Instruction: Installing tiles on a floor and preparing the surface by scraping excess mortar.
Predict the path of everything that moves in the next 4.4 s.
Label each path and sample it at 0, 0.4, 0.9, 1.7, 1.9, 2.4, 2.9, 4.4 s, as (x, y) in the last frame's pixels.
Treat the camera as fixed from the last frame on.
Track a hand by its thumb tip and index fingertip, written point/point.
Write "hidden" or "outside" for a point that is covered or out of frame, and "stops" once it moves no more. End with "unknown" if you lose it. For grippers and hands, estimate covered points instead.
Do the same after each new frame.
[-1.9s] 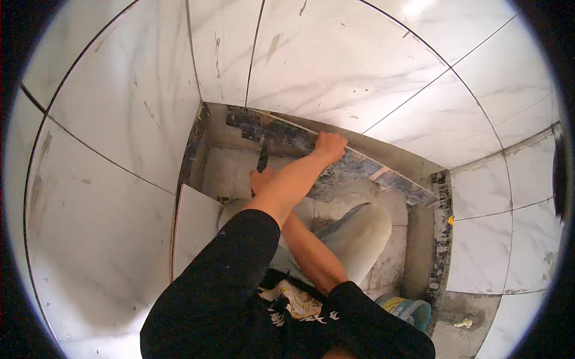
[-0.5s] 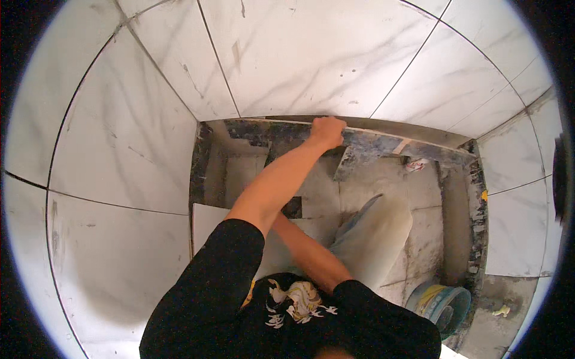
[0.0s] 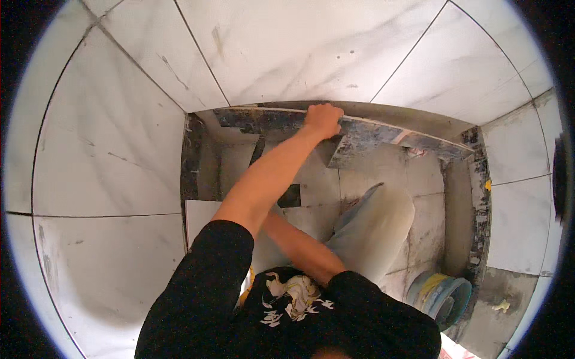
long dark mortar-stained tile support board: (347, 131) (341, 126) (350, 144) (352, 151) (344, 140) (342, 126) (334, 125) (342, 127)
black-handled hammer: (257, 153) (266, 153) (284, 220) (298, 213) (285, 213) (247, 158) (241, 160) hidden
left hand: (338, 128)/(336, 119) (335, 124)/(334, 115) (335, 139)/(337, 129) (300, 130)/(298, 122) (304, 127)/(297, 121) (315, 117)/(306, 110) (308, 118)/(300, 112) (301, 118)/(301, 112)
right hand: (251, 204)/(251, 193) (259, 201)/(253, 192) (274, 218)/(277, 225) (305, 240)/(309, 242) (294, 230)/(302, 226) (278, 180)/(275, 158) (266, 167)/(264, 151) unknown

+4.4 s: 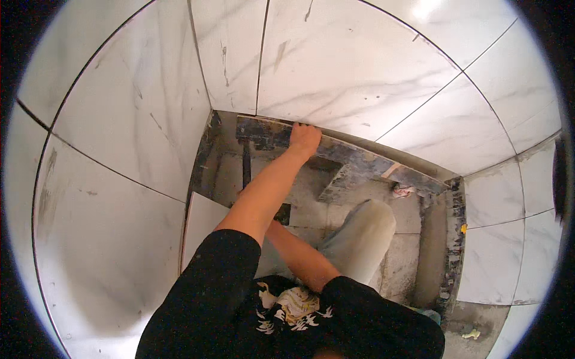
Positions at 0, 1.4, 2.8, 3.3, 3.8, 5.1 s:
long dark mortar-stained tile support board: (346, 155) (348, 157) (345, 151) (341, 156) (341, 165) (349, 167)
left hand: (312, 140)/(312, 135) (311, 143)/(310, 136) (314, 138)/(315, 134) (309, 143)/(309, 137) (312, 150)/(312, 141) (308, 151)/(306, 141)

